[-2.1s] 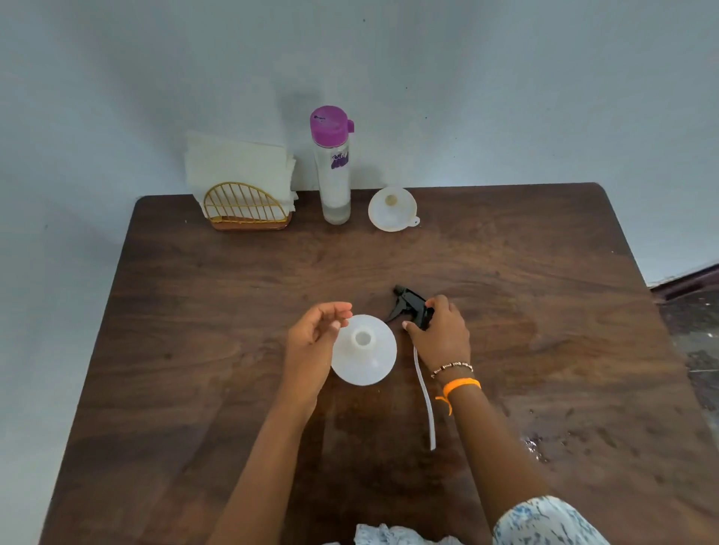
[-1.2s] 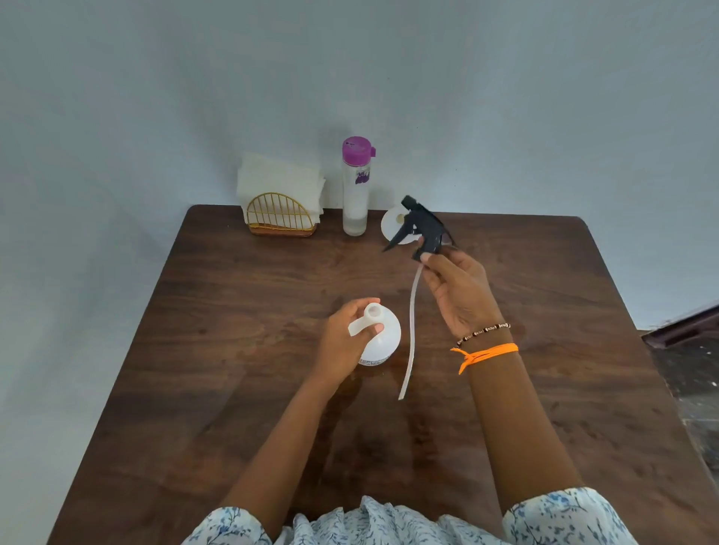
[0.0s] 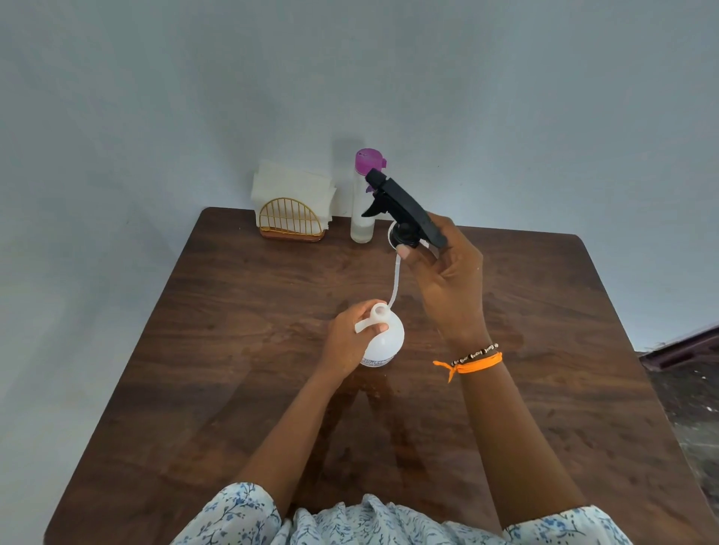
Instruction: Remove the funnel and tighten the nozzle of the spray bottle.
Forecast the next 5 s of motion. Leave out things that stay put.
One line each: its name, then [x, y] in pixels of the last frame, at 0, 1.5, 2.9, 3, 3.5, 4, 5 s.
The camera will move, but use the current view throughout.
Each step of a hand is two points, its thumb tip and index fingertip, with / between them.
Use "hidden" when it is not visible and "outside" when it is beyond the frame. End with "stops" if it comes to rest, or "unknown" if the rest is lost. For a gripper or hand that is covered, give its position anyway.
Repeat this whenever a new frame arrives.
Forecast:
black trigger spray nozzle with tube: [402, 211] [387, 294] [382, 287] [381, 289] [390, 290] [390, 294] [390, 296]
right hand: [399, 247]/[407, 217] [366, 317]/[378, 302] [373, 317]/[377, 296] [374, 316]/[374, 295] [372, 317]/[371, 299] [366, 316]/[382, 303] [371, 318]/[385, 306]

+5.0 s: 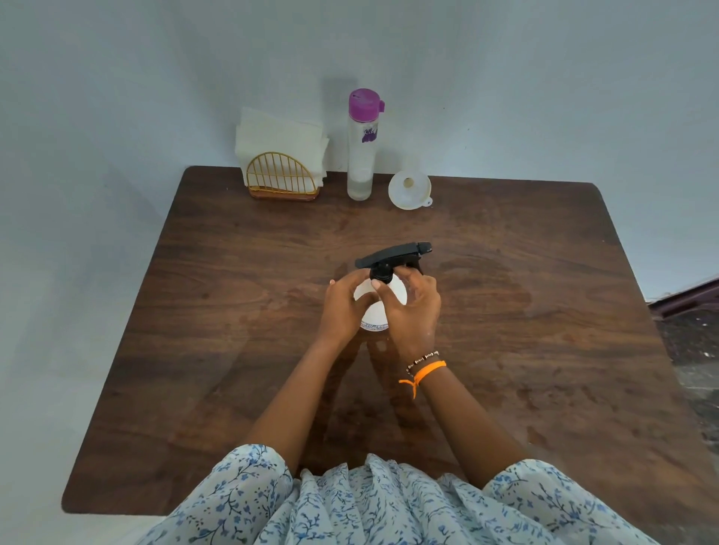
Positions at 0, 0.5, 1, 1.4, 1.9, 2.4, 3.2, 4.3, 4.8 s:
left hand: [378, 288]/[382, 273] [378, 287]/[385, 271] [389, 289]/[387, 272] [374, 286]/[376, 269] [375, 285]/[379, 265] [376, 284]/[378, 265] [387, 293]/[381, 272] [396, 299]/[394, 271] [391, 292]/[390, 273]
right hand: [372, 283]/[387, 269] [371, 278]/[385, 261] [381, 283]/[380, 261] [368, 283]/[382, 270] [374, 280]/[380, 266] [372, 280]/[383, 264] [373, 281]/[378, 264] [386, 285]/[380, 263] [389, 289]/[389, 263]

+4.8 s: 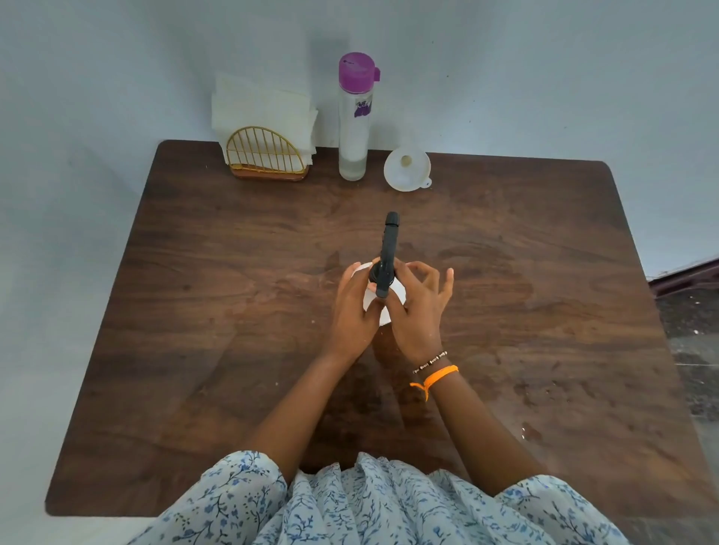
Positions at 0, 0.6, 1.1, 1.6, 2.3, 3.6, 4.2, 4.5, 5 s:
white spray bottle with blue flowers: [384, 305] [371, 298] [332, 353] [318, 335] [418, 359] [518, 357] [487, 181] [477, 164] [477, 169]
black trigger spray nozzle with tube: [386, 255] [392, 256] [290, 254] [266, 250] [449, 264] [593, 260] [541, 102] [531, 91] [521, 98]
left hand: [385, 288]/[384, 266] [329, 310]/[331, 290] [256, 310]/[263, 302] [242, 301]/[246, 295] [384, 296]/[392, 296] [487, 286]/[497, 286] [447, 229]/[456, 229] [442, 219]/[451, 216] [443, 214]/[450, 212]
right hand: [384, 286]/[384, 256] [360, 256]/[370, 244] [276, 264]/[277, 273] [256, 262]/[259, 268] [437, 257]/[424, 276] [563, 254]/[549, 264] [510, 99]/[519, 127] [498, 92]/[512, 110] [483, 121]/[512, 124]

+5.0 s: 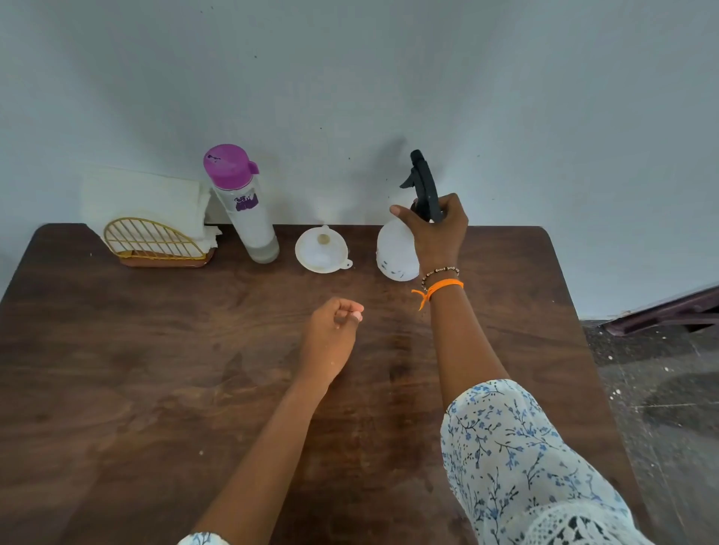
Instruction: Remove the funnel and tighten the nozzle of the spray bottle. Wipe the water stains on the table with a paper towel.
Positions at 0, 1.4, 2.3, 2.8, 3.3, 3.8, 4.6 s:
white spray bottle with blue flowers: [399, 249] [415, 237] stops
black trigger spray nozzle with tube: [424, 188] [396, 190] stops
white paper towel: hidden hidden [112, 203] [100, 203] [123, 273] [160, 404] [139, 362]
left hand: [356, 310]/[363, 308] [139, 313]/[148, 303] [131, 283]/[140, 274] [128, 285]/[136, 274] [111, 307]/[114, 295] [141, 423]/[143, 410] [76, 460]/[79, 448]
right hand: [392, 207]/[423, 210] [170, 247]/[163, 237] [163, 229]/[149, 197] [141, 207]/[135, 176] [158, 281]/[154, 270] [143, 450]/[153, 380] [141, 378]/[136, 373]

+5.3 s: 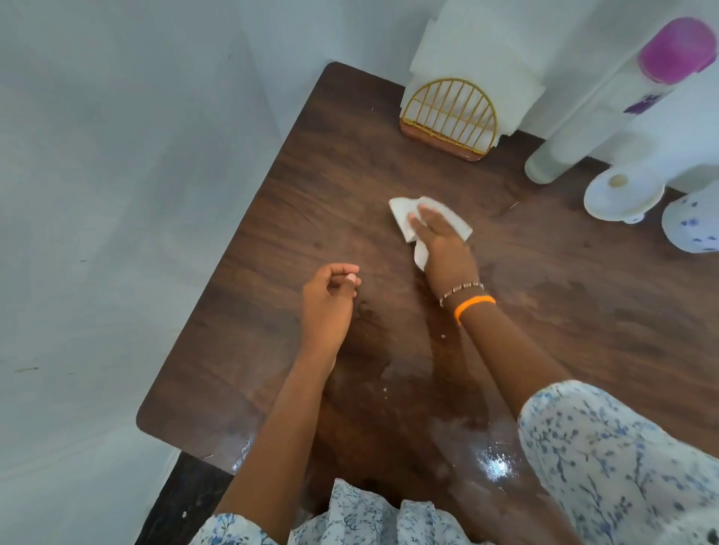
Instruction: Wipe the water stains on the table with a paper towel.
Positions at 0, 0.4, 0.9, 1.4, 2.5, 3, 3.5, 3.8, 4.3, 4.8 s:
white paper towel: [425, 225] [412, 242] [377, 254] [337, 230] [515, 230] [519, 281] [657, 382] outside [699, 365] [708, 357]
left hand: [347, 275]/[356, 268] [374, 274]/[382, 267] [359, 286]/[370, 276] [323, 286]/[332, 273] [368, 287]/[380, 278] [409, 301]/[426, 296] [586, 372]/[607, 379] [652, 401]/[677, 410] [654, 373]/[680, 376] [646, 372]/[670, 376]
right hand: [421, 240]/[410, 211] [400, 263]/[394, 232] [385, 279]/[366, 252] [339, 250]/[326, 222] [502, 252]/[509, 218] [512, 303]/[504, 264] [661, 386]/[696, 408] outside [703, 383]/[684, 366] [709, 368]/[695, 351]

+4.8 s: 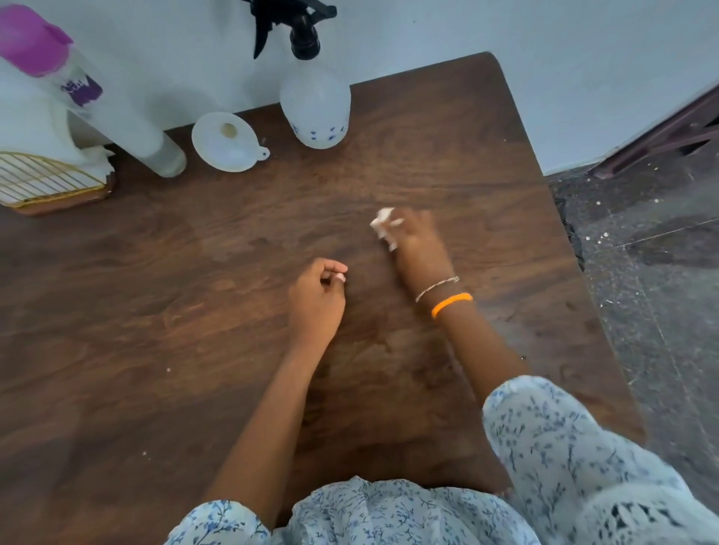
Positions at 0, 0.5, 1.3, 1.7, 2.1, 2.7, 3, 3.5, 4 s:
white paper towel: [385, 226] [309, 233] [363, 183] [434, 165] [339, 231] [388, 202] [326, 246] [441, 215] [353, 295]
left hand: [336, 278]/[348, 270] [290, 283]/[299, 272] [283, 284]/[292, 274] [304, 279]/[315, 271] [304, 276]/[316, 266] [294, 286]/[304, 278] [281, 290]/[291, 282] [295, 290]/[306, 284] [301, 299]/[312, 294]
right hand: [388, 235]/[378, 227] [320, 240]/[313, 240] [370, 188]/[359, 188] [443, 174]/[423, 151] [345, 256]/[338, 245] [390, 203]/[383, 196] [335, 268]/[326, 251] [450, 224]/[441, 215] [359, 314]/[358, 309]

